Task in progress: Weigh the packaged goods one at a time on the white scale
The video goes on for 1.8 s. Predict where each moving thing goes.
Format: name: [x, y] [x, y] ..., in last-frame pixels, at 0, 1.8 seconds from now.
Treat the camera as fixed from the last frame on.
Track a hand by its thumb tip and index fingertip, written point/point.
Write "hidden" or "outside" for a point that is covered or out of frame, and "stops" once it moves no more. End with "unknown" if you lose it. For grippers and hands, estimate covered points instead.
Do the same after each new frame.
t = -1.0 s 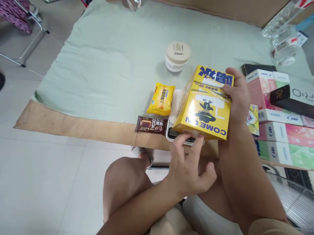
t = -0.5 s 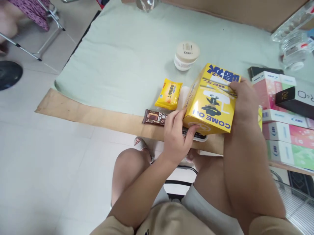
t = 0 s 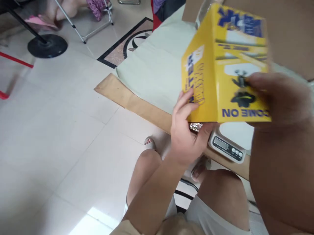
yellow COME ON box: [227, 69] [122, 81]
left hand: [220, 124]/[200, 104] [154, 90]/[159, 85]
right hand: [219, 80]/[218, 64] [271, 169]/[241, 165]

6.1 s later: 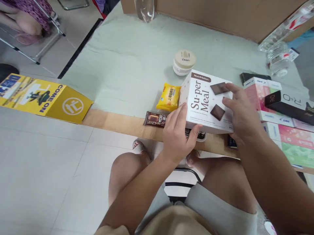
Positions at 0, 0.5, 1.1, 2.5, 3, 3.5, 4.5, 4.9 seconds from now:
white Su-per Meal box: [207, 101] hidden [88, 69] [73, 77] [73, 74] stops
left hand: [204, 127]/[192, 104] [159, 132]/[138, 100] [34, 113]/[12, 113] unknown

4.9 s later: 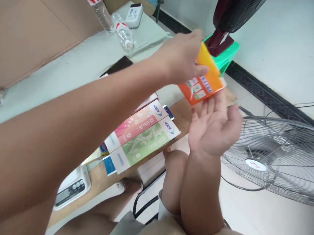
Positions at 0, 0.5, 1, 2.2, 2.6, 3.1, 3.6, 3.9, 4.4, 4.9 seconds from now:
orange soap pack: [202, 78] [70, 165] outside outside outside outside outside outside outside outside

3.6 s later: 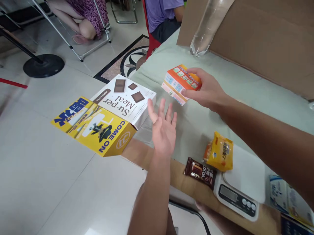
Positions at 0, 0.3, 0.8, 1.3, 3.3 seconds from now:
orange soap pack: [182, 84] [157, 82] [155, 83] [151, 84] [152, 80]
left hand: [161, 111]/[148, 97] [145, 110]/[132, 103] [141, 114]/[137, 104] [141, 114]/[139, 104] outside
right hand: [181, 94]/[183, 74] [158, 89]/[155, 73] [160, 89]/[153, 79] [154, 88]/[148, 79] outside

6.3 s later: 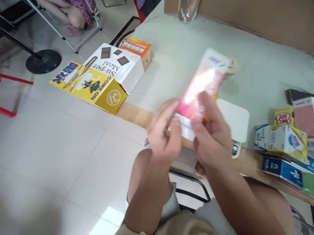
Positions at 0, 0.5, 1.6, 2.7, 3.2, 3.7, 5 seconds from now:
pink toothpaste box: [200, 91] [139, 100] [133, 93] stops
green toothpaste box: [308, 184] hidden hidden outside outside [234, 113] [176, 95]
left hand: [173, 120]/[178, 103] [104, 118]/[89, 104] [94, 131]/[100, 125] outside outside [237, 140]/[229, 123] [116, 122]/[124, 130]

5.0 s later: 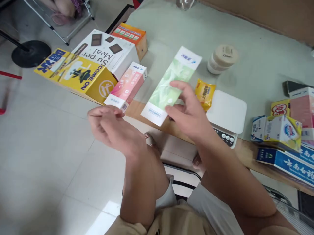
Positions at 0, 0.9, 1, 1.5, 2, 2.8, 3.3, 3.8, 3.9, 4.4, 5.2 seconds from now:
green toothpaste box: [172, 86] [144, 94] [142, 89] stops
blue Yunnan Baiyao toothpaste box: [288, 167] [288, 167] [288, 167] [288, 167] [268, 161] [262, 160] [284, 168] [228, 89] [227, 91] [221, 105] [242, 70]
left hand: [106, 111]/[116, 120] [91, 109]/[93, 118] [91, 107]/[95, 118] [245, 111]/[209, 132] [292, 156]/[272, 145] [290, 157]/[271, 147] outside/[280, 155] [274, 147]/[237, 132] [268, 131]/[239, 121] [241, 127]/[225, 123] [224, 124]/[256, 89]
right hand: [166, 108]/[166, 86] [137, 113]/[140, 97] [139, 115]/[141, 100] outside outside outside unknown

